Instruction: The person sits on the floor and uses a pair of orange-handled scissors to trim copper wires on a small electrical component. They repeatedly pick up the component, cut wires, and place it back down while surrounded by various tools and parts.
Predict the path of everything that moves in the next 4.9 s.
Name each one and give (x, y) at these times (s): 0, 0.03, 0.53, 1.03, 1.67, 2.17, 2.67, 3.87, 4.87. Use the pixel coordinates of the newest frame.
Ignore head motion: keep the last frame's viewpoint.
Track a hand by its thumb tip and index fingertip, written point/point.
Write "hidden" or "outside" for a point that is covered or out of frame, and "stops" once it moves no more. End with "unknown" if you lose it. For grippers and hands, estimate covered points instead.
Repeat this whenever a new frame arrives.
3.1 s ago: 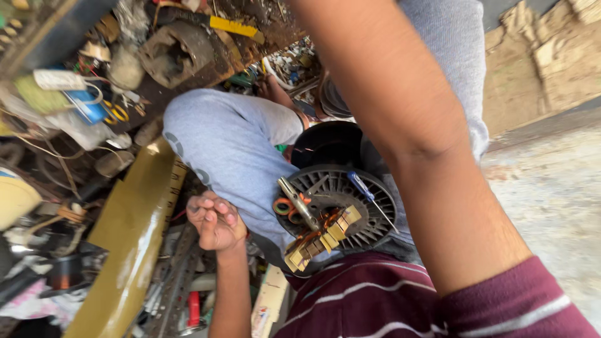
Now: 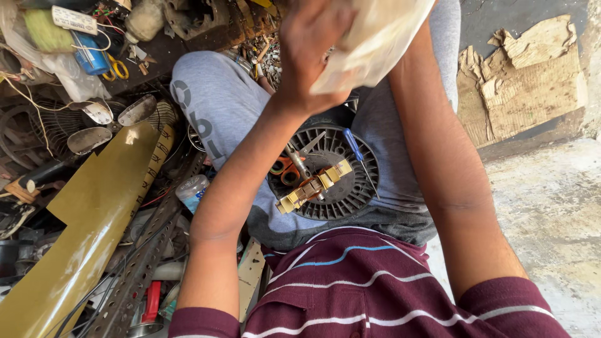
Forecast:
translucent plastic bag: (377, 42) (376, 43) (230, 41) outside outside outside (293, 63) (252, 121) outside
left hand: (359, 56)/(352, 21) (360, 64)/(353, 25) (151, 105)/(133, 73) (200, 45)/outside (314, 31)/outside (312, 17)/outside (319, 78)/(271, 18) (241, 169)/(162, 171) (180, 337)/(183, 328)

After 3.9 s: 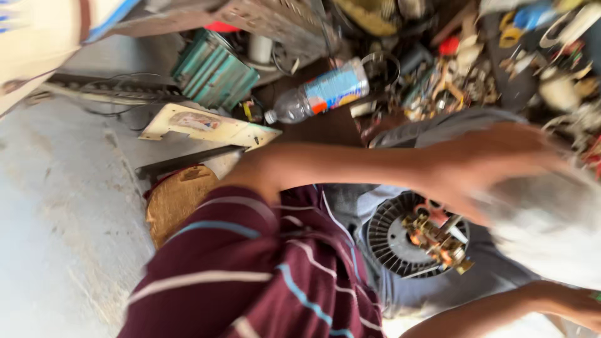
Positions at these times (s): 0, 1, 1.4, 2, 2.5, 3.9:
translucent plastic bag: (549, 221) (224, 73) (242, 53) (246, 39) (261, 15) (261, 15)
copper-wound motor stator with metal shaft: (436, 240) (436, 240) (436, 240) (436, 240) (436, 240) (445, 220)
left hand: (515, 214)/(561, 167) (193, 43)/(193, 37) outside outside outside (484, 233)/(511, 218)
right hand: outside (589, 241)/(579, 228) unknown

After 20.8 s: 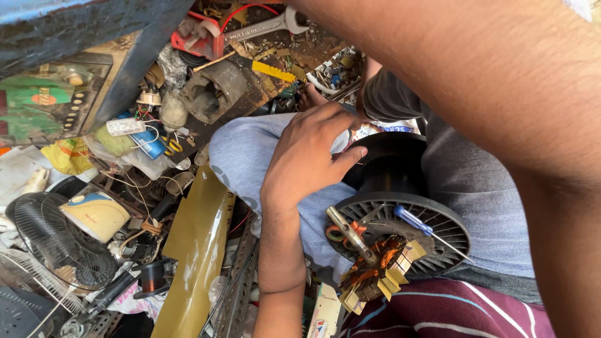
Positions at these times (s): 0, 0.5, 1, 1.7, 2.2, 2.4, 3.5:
copper-wound motor stator with metal shaft: (381, 273) (381, 273) (381, 273) (358, 287) (345, 299) (347, 295) (386, 301)
left hand: (362, 154)/(354, 128) (364, 152)/(353, 130) (371, 159)/(363, 139) outside/(331, 316) (328, 334)/(319, 320) (327, 333)/(321, 317) outside/(354, 330)

